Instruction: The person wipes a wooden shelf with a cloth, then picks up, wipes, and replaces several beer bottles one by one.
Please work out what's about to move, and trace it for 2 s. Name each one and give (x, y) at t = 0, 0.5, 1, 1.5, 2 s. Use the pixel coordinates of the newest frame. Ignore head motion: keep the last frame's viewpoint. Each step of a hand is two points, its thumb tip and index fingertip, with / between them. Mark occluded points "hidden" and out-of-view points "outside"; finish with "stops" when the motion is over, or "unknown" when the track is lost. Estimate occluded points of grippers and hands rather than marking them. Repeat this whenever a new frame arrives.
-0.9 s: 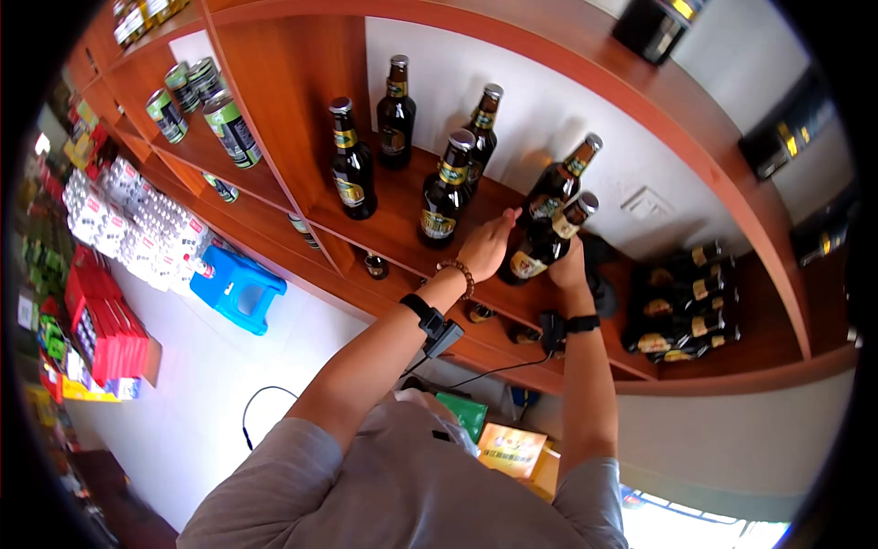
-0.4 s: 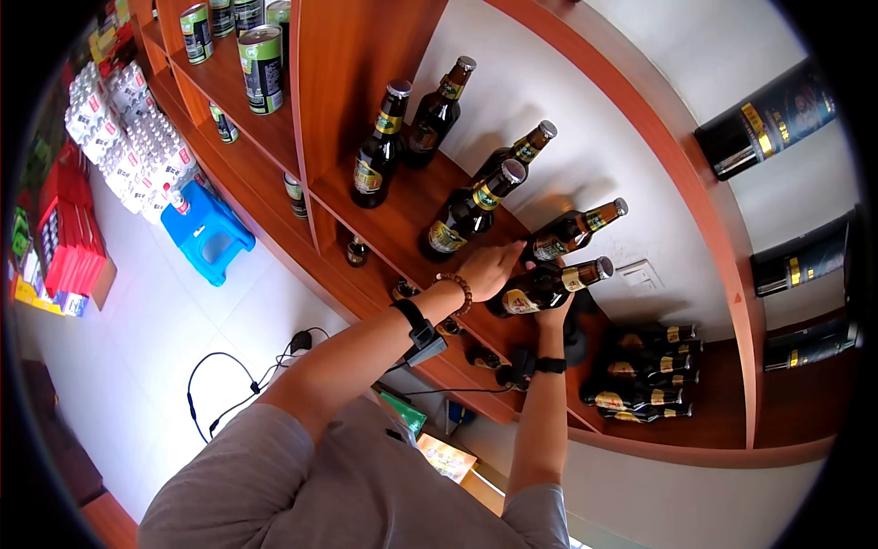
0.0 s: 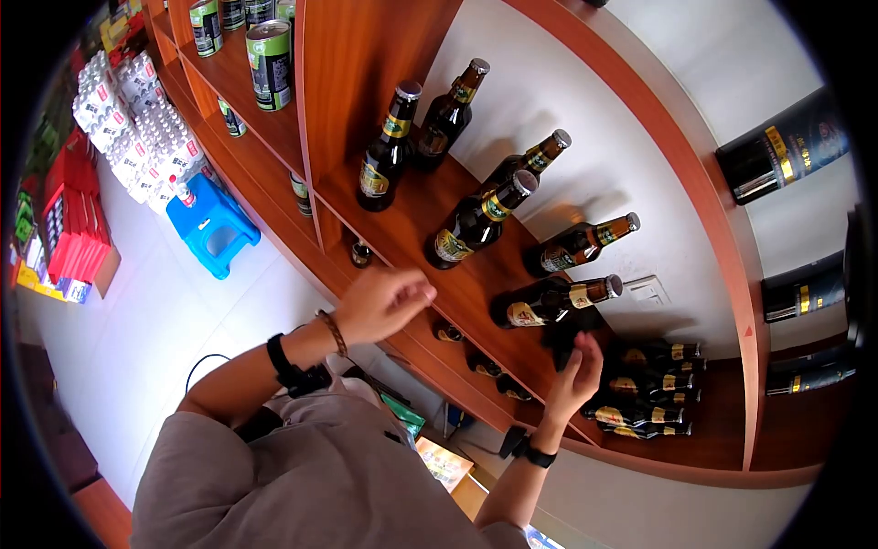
left hand: (433, 295)/(427, 294) (447, 274)/(431, 228) (445, 276)/(432, 225) (302, 227)/(302, 225) (243, 170)/(248, 178)
right hand: (576, 349)/(586, 334) (500, 322)/(532, 306) (500, 326)/(530, 308) (555, 344)/(565, 325) (552, 338)/(576, 323)

